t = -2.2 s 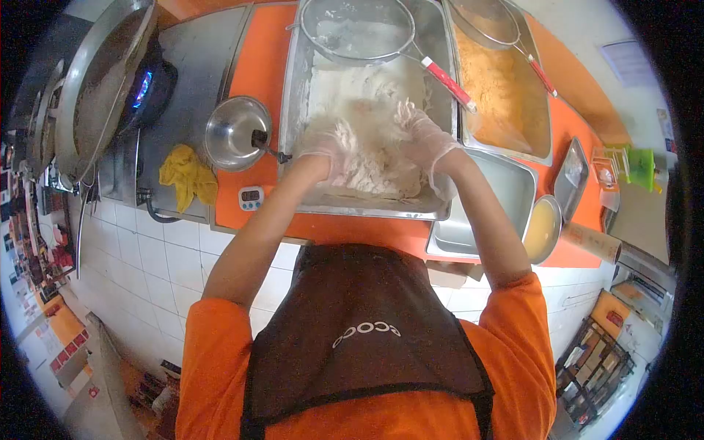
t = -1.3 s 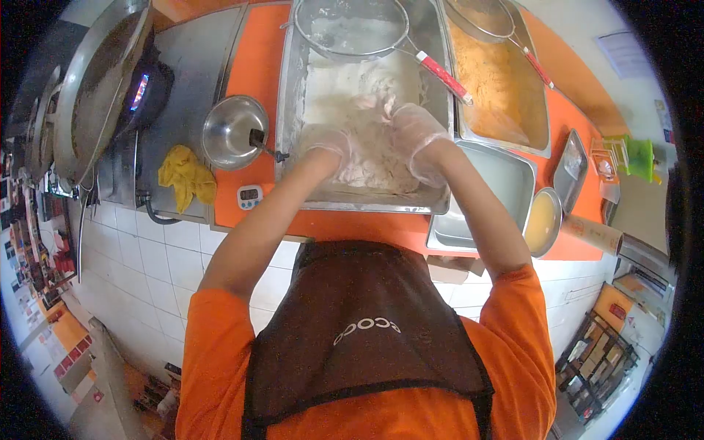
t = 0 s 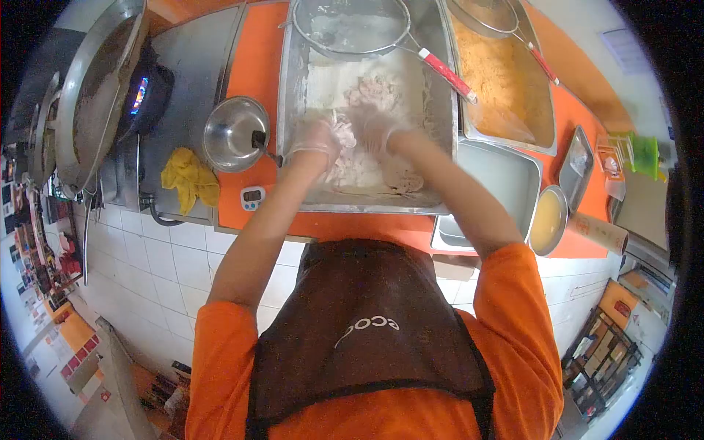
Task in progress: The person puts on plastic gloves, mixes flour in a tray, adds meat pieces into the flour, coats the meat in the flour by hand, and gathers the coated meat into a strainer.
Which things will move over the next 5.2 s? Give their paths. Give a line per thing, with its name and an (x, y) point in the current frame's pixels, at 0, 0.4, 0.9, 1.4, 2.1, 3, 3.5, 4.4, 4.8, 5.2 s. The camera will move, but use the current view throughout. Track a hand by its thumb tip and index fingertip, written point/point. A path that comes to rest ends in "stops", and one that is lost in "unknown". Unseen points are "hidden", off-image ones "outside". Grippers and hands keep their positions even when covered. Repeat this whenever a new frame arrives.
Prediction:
flour-coated meat pieces: (359, 130) (363, 139) (358, 127) (364, 142) (363, 136) (364, 146) (355, 140) (375, 140) (361, 15) (357, 27)
left hand: (331, 141)/(326, 129) (340, 143)/(331, 137) (340, 167)/(336, 134) (347, 153)/(335, 136) (363, 180)/(351, 166) (342, 156)/(336, 145) (333, 144)/(329, 121) (374, 119)/(377, 125) outside outside
right hand: (355, 133)/(349, 118) (383, 136)/(381, 118) (354, 163)/(344, 145) (379, 136)/(375, 122) (368, 176)/(369, 160) (378, 145)/(363, 125) (335, 155)/(337, 147) (364, 131)/(371, 118) outside (375, 1)/(369, 2)

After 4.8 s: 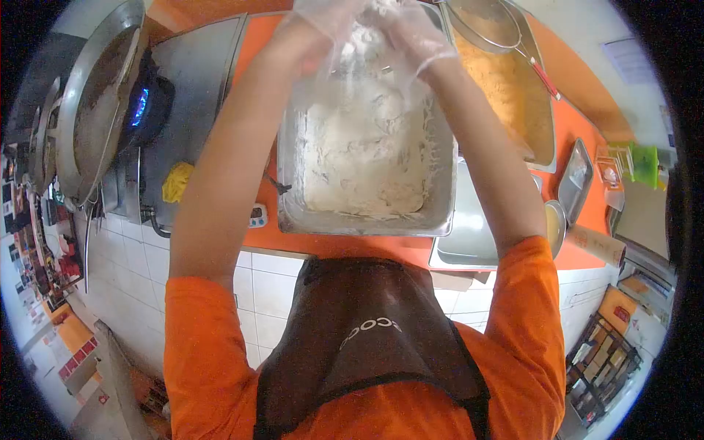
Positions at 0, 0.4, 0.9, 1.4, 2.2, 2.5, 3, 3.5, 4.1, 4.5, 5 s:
flour-coated meat pieces: (363, 35) (359, 47) (348, 38) stops
left hand: outside (339, 2)/(358, 10) (335, 90)/(338, 94) (341, 162)/(336, 156) (376, 151)/(379, 158) (369, 47)/(375, 51) (346, 27)/(352, 30) (336, 143)/(334, 115) (321, 183)/(317, 159) stops
right hand: outside (377, 20)/(371, 21) (369, 103)/(365, 94) (371, 147)/(376, 139) (361, 165)/(373, 134) (370, 58)/(369, 33) (370, 91)/(366, 81) (327, 185)/(328, 181) (352, 105)/(348, 109) (367, 62)/(361, 57) (379, 196)/(372, 186)

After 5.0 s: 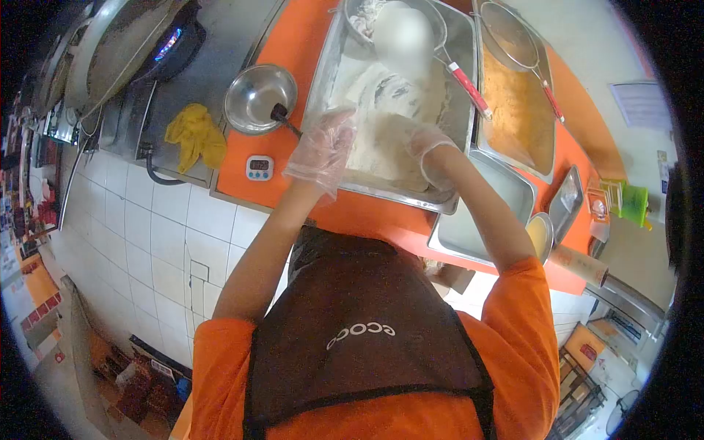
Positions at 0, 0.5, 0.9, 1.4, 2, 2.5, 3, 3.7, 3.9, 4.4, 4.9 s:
left hand: (348, 134)/(350, 111) (349, 130)/(350, 110) (348, 132)/(350, 111) (344, 131)/(349, 112) (343, 133)/(347, 115) (356, 122)/(356, 109) (359, 156)/(358, 150) (391, 30)/(391, 38) outside (395, 82)/(409, 93) (343, 54)/(345, 64)
right hand: (399, 159)/(391, 152) (386, 157)/(382, 150) (367, 159)/(361, 154) (368, 113)/(371, 107) (349, 76)/(348, 62) (362, 124)/(357, 121) (351, 154)/(345, 145) (402, 46)/(393, 48) (423, 9)/(412, 12) (391, 100)/(390, 110) (355, 140)/(343, 123)

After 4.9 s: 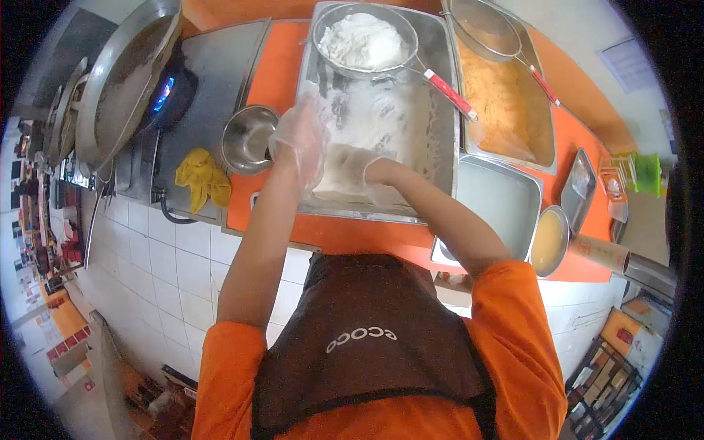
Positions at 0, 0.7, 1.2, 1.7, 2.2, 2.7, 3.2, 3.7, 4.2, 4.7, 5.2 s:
large mesh strainer with red handle: (367, 41) (367, 41) (367, 41) (367, 41) (367, 41) (369, 50) (391, 90) (391, 92) (384, 103) (384, 106) (384, 117)
flour-coated meat pieces: (362, 43) (362, 43) (362, 43) (362, 43) (362, 43) (364, 50) (390, 81) (396, 85) (392, 96) (391, 95) (392, 109)
left hand: (308, 90)/(318, 96) (304, 117)/(316, 118) (332, 139)/(344, 142) (353, 123)/(378, 125) (336, 121)/(361, 116) (244, 265)/(241, 235) (262, 347)/(260, 335) (282, 360)/(281, 353) (279, 360)/(279, 353) (287, 360)/(287, 349) (278, 358)/(277, 351)
right hand: (348, 165)/(334, 150) (333, 174)/(327, 170) (375, 22)/(365, 25) (400, 115)/(385, 125) (412, 101)/(416, 85) (399, 124)/(391, 109) (391, 172)/(396, 153) (394, 166)/(395, 140) (392, 187)/(389, 164) (388, 187)/(388, 176) (386, 205)/(383, 197)

